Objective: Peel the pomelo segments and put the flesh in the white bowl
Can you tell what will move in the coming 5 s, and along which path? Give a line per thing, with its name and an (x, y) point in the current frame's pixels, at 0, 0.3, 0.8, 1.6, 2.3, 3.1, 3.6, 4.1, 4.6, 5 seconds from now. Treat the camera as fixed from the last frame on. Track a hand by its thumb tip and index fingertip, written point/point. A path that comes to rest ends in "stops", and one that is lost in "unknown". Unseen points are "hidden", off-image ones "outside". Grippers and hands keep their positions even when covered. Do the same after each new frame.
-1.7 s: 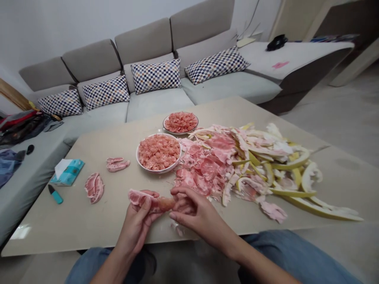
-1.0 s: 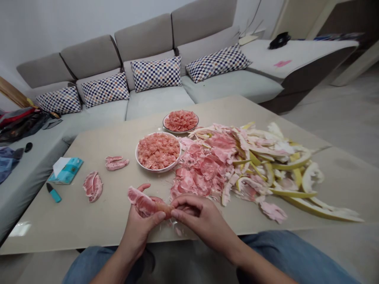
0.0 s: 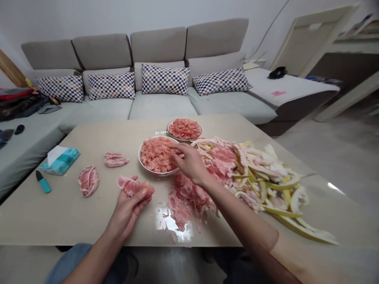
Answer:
pink pomelo segment: (136, 187) (134, 186) (134, 186) (131, 184) (130, 182) (141, 173) (146, 181) (147, 181) (143, 177) (142, 174)
left hand: (146, 190)/(137, 178) (146, 189)/(135, 177) (147, 189)/(135, 177) (142, 186)/(133, 176) (141, 184)/(132, 175) (156, 175)/(150, 169) (162, 186)/(151, 173) (162, 187)/(153, 173) (157, 180)/(152, 172) (155, 176)/(151, 172)
right hand: (172, 156)/(167, 151) (168, 188)/(163, 188) (163, 202)/(164, 207) (166, 212)/(166, 218) (168, 153)/(161, 152) (177, 186)/(183, 195) (171, 187)/(168, 180) (166, 187)/(163, 186) (169, 172)/(166, 174) (170, 149)/(166, 148)

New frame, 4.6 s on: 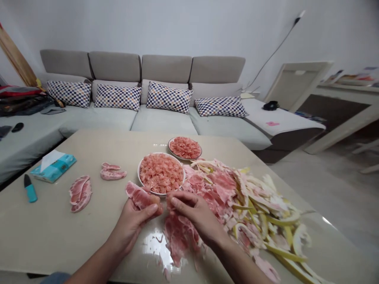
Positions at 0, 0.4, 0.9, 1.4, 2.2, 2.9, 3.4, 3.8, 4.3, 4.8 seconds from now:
pink pomelo segment: (143, 198) (141, 194) (146, 203) (146, 203) (141, 198) (144, 201) (144, 200) (148, 173) (149, 171) (149, 181)
left hand: (158, 205)/(152, 193) (154, 198)/(150, 193) (163, 212)/(158, 205) (163, 213)/(158, 206) (155, 201)/(153, 196) (161, 205)/(155, 195) (162, 203)/(156, 195) (166, 176)/(158, 166) (166, 179)/(159, 171) (167, 192)/(158, 183)
right hand: (171, 196)/(166, 197) (173, 170)/(168, 168) (164, 211)/(162, 209) (167, 210)/(165, 212) (171, 198)/(167, 197) (169, 202)/(165, 198) (166, 202)/(163, 197) (177, 174)/(174, 171) (169, 182)/(168, 179) (168, 190)/(163, 187)

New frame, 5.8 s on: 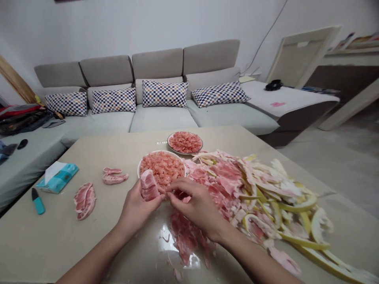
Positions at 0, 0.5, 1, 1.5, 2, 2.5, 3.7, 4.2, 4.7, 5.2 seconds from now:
pink pomelo segment: (149, 185) (152, 152) (143, 173) (147, 205) (148, 214) (152, 222) (153, 223) (154, 226) (148, 209) (149, 205)
left hand: (165, 194)/(158, 187) (161, 161)/(156, 156) (154, 175)/(149, 172) (159, 212)/(151, 198) (164, 223)/(160, 212) (164, 226)/(172, 225) (165, 225)/(167, 223) (165, 226)/(167, 222) (161, 217)/(155, 205) (159, 209)/(157, 203)
right hand: (171, 193)/(165, 194) (185, 201)/(189, 213) (184, 220)/(185, 227) (175, 221)/(176, 230) (173, 221)/(167, 213) (175, 223)/(167, 223) (181, 224)/(176, 228) (179, 226)/(174, 229) (185, 232)/(180, 236) (171, 224)/(170, 211)

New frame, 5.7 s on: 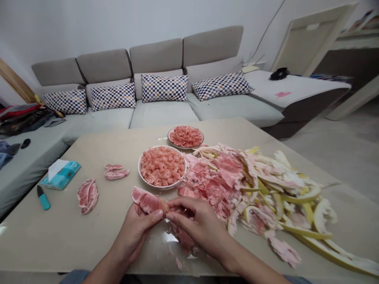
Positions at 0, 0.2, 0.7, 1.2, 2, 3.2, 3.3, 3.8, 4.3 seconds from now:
pink pomelo segment: (150, 202) (150, 202) (141, 195) (137, 193) (145, 203) (141, 198) (141, 198) (143, 197) (139, 194)
left hand: (164, 210)/(162, 202) (163, 209)/(161, 204) (152, 199)/(150, 195) (146, 196)/(145, 188) (160, 211)/(155, 201) (154, 202)/(154, 197) (155, 202)/(154, 198) (153, 201)/(151, 198) (148, 196)/(146, 192)
right hand: (167, 213)/(163, 211) (168, 209)/(163, 209) (168, 180)/(166, 184) (179, 185)/(171, 187) (161, 210)/(159, 209) (154, 209)/(154, 200) (155, 206)/(154, 201) (162, 198)/(160, 197) (161, 162)/(159, 157)

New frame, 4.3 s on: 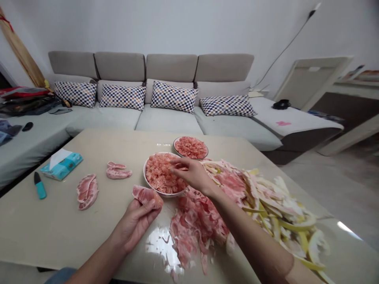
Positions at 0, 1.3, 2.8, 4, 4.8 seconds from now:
pink pomelo segment: (147, 196) (156, 208) (148, 204) (147, 212) (147, 213)
left hand: (156, 200)/(154, 196) (170, 219)/(164, 208) (163, 213)/(157, 201) (167, 217)/(160, 218) (170, 219)/(166, 214)
right hand: (172, 169)/(169, 163) (176, 215)/(173, 216) (184, 207)/(179, 204) (180, 210)/(173, 204) (176, 215)/(172, 215)

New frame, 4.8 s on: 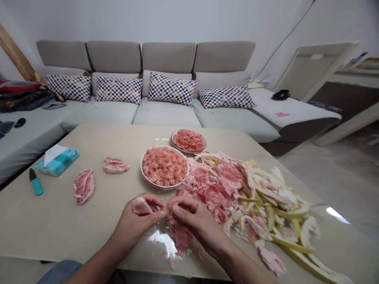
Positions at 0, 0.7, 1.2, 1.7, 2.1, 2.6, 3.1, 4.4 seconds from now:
pink pomelo segment: (143, 206) (147, 142) (149, 135) (140, 166) (151, 199) (152, 212) (151, 220) (154, 208)
left hand: (166, 211)/(162, 206) (159, 146)/(156, 146) (157, 136)/(156, 137) (149, 167)/(147, 169) (157, 200)/(154, 196) (164, 214)/(158, 209) (165, 215)/(166, 212) (163, 213)/(155, 193)
right hand: (172, 206)/(168, 206) (173, 148)/(168, 143) (172, 149)/(166, 149) (172, 157)/(168, 156) (166, 215)/(165, 198) (176, 215)/(171, 215) (175, 215)/(167, 216) (164, 213)/(161, 219)

